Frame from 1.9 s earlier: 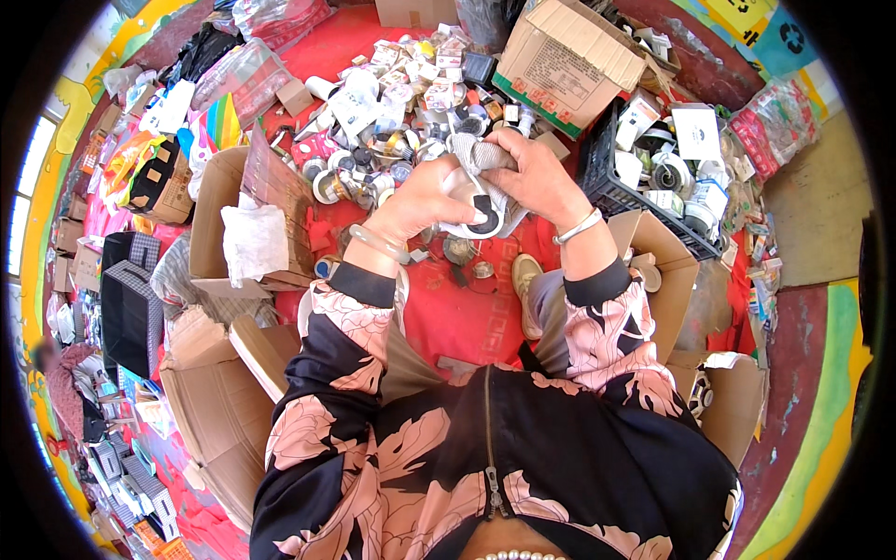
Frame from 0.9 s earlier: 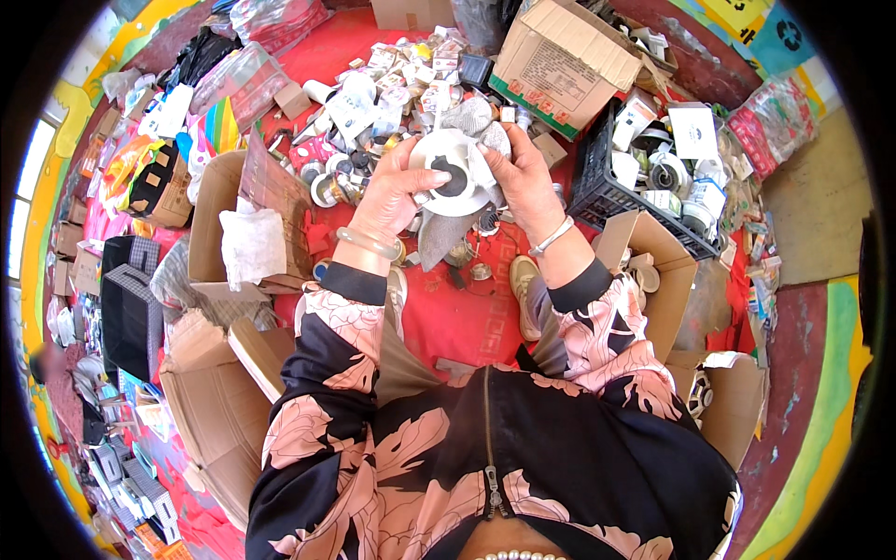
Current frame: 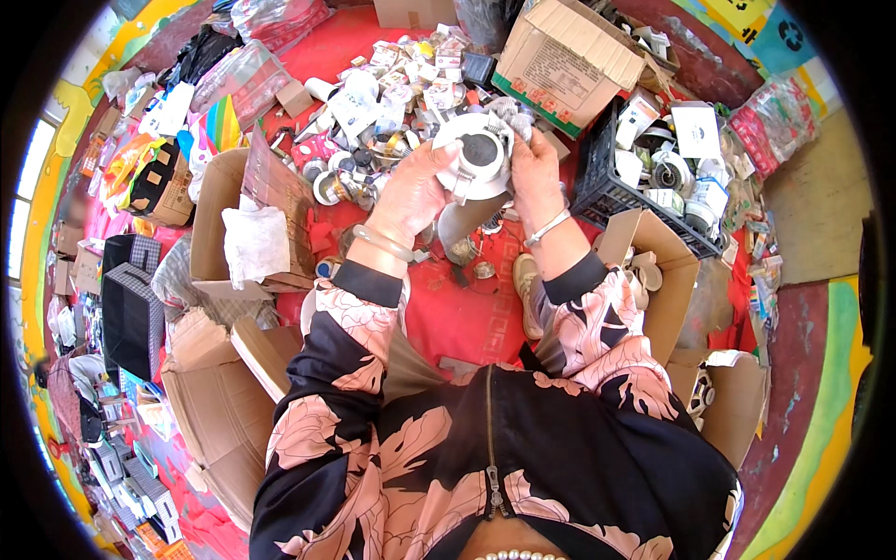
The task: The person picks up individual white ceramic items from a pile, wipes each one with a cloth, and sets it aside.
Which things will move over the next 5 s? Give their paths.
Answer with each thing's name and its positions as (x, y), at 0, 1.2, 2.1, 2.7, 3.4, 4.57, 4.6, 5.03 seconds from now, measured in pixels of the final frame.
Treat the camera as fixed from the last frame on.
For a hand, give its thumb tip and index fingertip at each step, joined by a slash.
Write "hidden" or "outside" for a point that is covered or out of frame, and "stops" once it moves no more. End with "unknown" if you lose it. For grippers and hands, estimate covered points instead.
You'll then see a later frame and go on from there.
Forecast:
white round light fixture with black back and wire: (475, 155) (445, 143) (431, 131) (410, 131) (489, 168) (452, 140) (449, 140) (478, 170)
grey wiping cloth: (469, 217) (486, 175) (472, 149) (497, 165) (517, 128) (534, 120) (506, 127) (495, 119)
left hand: (455, 149)/(467, 138) (415, 128)/(425, 119) (417, 130)/(424, 122) (383, 123)/(391, 113) (488, 166)/(492, 143) (380, 127)/(442, 111) (384, 129)/(445, 113) (450, 152)/(484, 129)
right hand: (506, 132)/(498, 123) (512, 132)/(501, 134) (461, 158)/(480, 144) (519, 142)/(513, 126) (518, 128)/(511, 121) (538, 138)/(537, 109) (512, 155)/(514, 114) (490, 153)/(499, 111)

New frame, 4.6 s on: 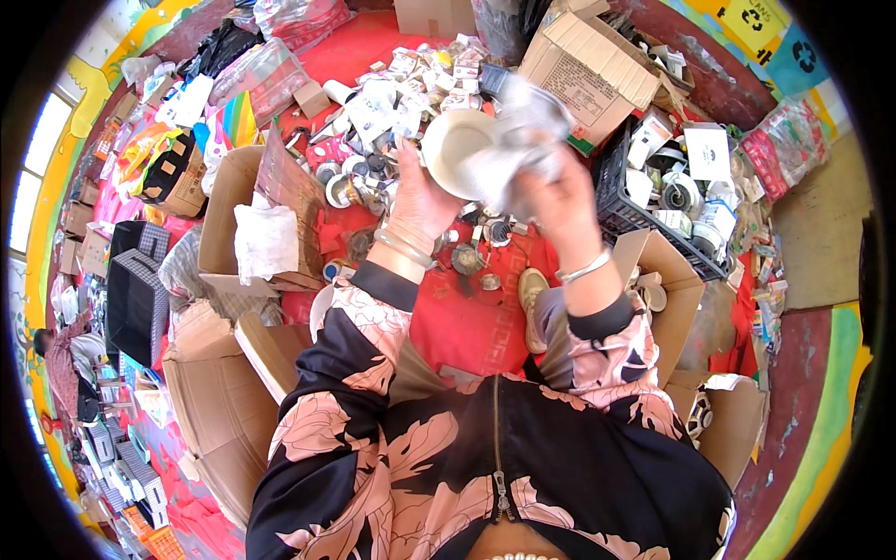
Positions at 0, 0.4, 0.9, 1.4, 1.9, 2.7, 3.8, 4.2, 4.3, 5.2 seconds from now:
white round light fixture with black back and wire: (462, 153) (489, 185) (465, 172) (457, 173) (422, 185) (452, 163) (469, 176) (462, 174) (472, 178) (471, 205)
grey wiping cloth: (518, 143) (507, 134) (486, 141) (475, 152) (451, 149) (525, 174) (488, 171) (528, 196) (497, 166) (539, 180)
left hand: (398, 138)/(459, 125) (462, 165)/(497, 144) (439, 143)/(467, 132) (455, 164)/(455, 141) (431, 161)/(451, 142) (423, 150)/(441, 135) (453, 157)/(467, 149) (442, 156)/(456, 145) (446, 157)/(459, 146) (451, 161)/(476, 158)
right hand: (523, 171)/(527, 130) (501, 168)/(512, 126) (480, 167)/(491, 128) (475, 180)/(488, 130) (439, 215)/(442, 155) (545, 136)/(555, 116) (501, 176)/(492, 161) (524, 179)/(510, 162) (502, 169)/(496, 147) (545, 148)/(526, 134)

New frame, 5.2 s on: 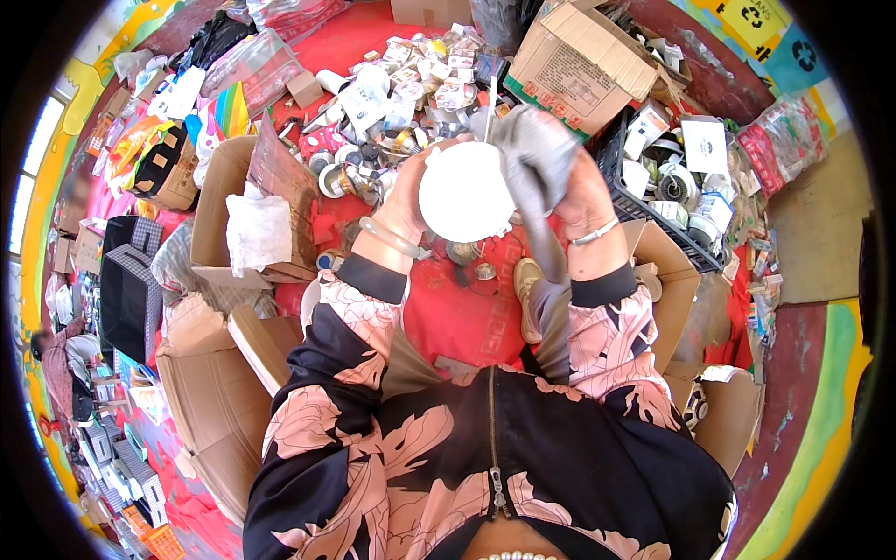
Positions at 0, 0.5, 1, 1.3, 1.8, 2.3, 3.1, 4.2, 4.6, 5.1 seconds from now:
white round light fixture with black back and wire: (468, 192) (478, 220) (482, 225) (492, 239) (466, 227) (468, 231) (476, 233) (456, 141) (476, 148) (480, 195)
grey wiping cloth: (536, 168) (499, 172) (505, 170) (520, 151) (509, 166) (502, 166) (499, 193) (482, 174) (509, 151) (595, 136)
left hand: (448, 147)/(473, 144) (477, 177)/(489, 176) (488, 197)/(502, 188) (486, 228)/(502, 217) (455, 183)/(484, 179) (476, 178)/(497, 173) (486, 190)/(490, 188) (470, 161)/(465, 137) (490, 176)/(487, 156) (467, 160)/(485, 164)
right hand: (543, 136)/(524, 122) (507, 158)/(496, 144) (514, 148)/(504, 137) (576, 118)/(562, 110) (529, 162)/(498, 150) (516, 154)/(501, 135) (498, 168)/(485, 161) (503, 156)/(497, 129) (529, 137)/(526, 124) (644, 125)/(613, 107)

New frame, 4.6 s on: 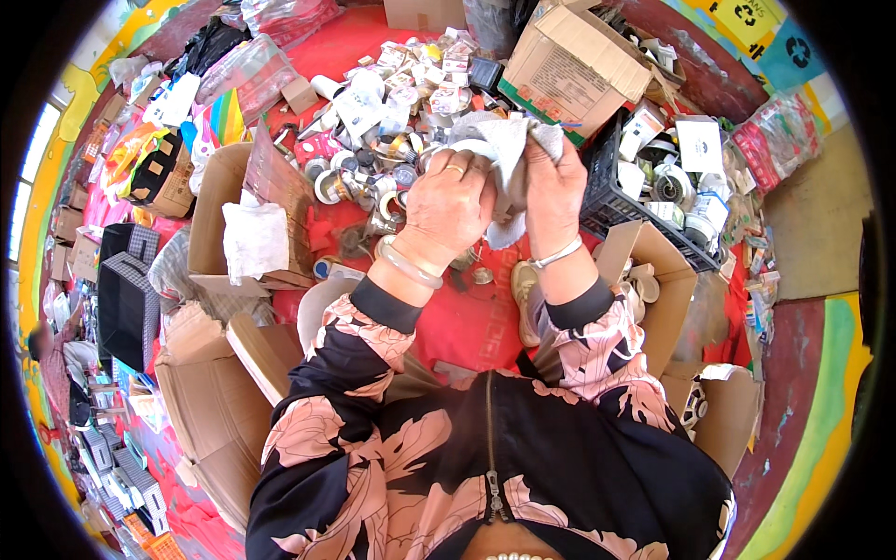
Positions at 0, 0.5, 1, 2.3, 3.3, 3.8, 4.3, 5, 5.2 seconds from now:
white round light fixture with black back and wire: (473, 154) (480, 202) (492, 249) (492, 179) (498, 135) (453, 138) (476, 155) (504, 179) (509, 196)
grey wiping cloth: (507, 157) (592, 140) (489, 158) (540, 162) (527, 174) (537, 164) (491, 155) (536, 198) (538, 187)
left hand: (488, 182)/(485, 162) (465, 166)/(482, 170) (488, 207)/(501, 212) (477, 167)/(479, 141) (470, 155)/(441, 117) (423, 134)/(441, 115) (462, 162)/(479, 139) (475, 171)/(497, 156) (480, 174)/(499, 171)
right hand: (527, 142)/(524, 129) (641, 128)/(610, 111) (536, 133)/(521, 126) (561, 130)/(559, 122) (533, 153)/(541, 120) (578, 135)/(568, 106) (505, 141)/(509, 118) (526, 154)/(519, 139) (518, 159)/(511, 142)

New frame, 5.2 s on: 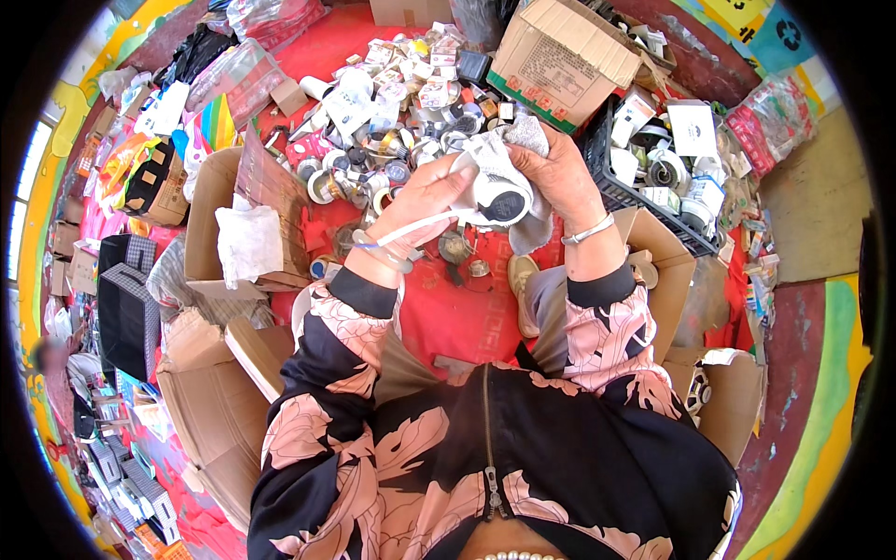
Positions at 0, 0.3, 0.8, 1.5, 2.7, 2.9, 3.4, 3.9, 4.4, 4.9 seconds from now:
white round light fixture with black back and wire: (494, 185) (419, 121) (444, 144) (614, 319) (584, 330) (583, 326) (583, 326) hidden hidden hidden
grey wiping cloth: (526, 175) (505, 197) (493, 213) hidden (437, 253) (433, 257) (456, 282) (519, 271) (510, 239) (518, 223)
left hand: (466, 165)/(486, 162) (374, 126)/(394, 107) (399, 143)/(424, 121) (535, 257)/(560, 250) (402, 210)/(419, 224) (401, 217)/(417, 231) (451, 266)/(458, 252) (452, 186)/(451, 180) (484, 164)/(472, 153) (484, 162)/(484, 149)
right hand: (504, 149)/(497, 132) (506, 157)/(500, 145) (504, 155)/(494, 156) (627, 292)/(616, 280) (578, 323)/(574, 313) (591, 314)/(589, 301) (605, 258)/(603, 247) (525, 257)/(508, 215) (525, 256)/(508, 231) (531, 243)/(514, 212)

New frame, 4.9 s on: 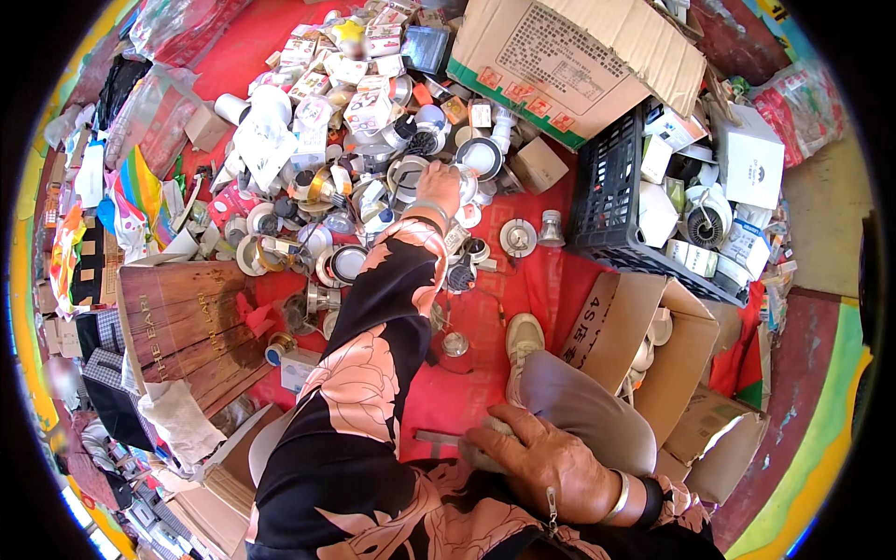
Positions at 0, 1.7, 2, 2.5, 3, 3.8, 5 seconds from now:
grey wiping cloth: (486, 441) (579, 398) (293, 484) (387, 402) (526, 416) (380, 466) (325, 495)
white round light fixture with gold ring: (459, 182) (262, 420) (269, 432) (373, 445) (349, 433) (364, 451) (309, 407)
left hand: (457, 194)/(455, 173) (170, 404)/(224, 337) (217, 418)/(272, 384) (307, 417)/(354, 388) (289, 414)/(337, 377) (312, 437)/(364, 390) (253, 390)/(294, 353)
right hand: (502, 467)/(480, 432) (663, 441)/(714, 332) (319, 483)/(251, 495) (435, 406)/(442, 394) (574, 426)/(605, 368) (387, 469)/(360, 467) (347, 484)/(295, 493)

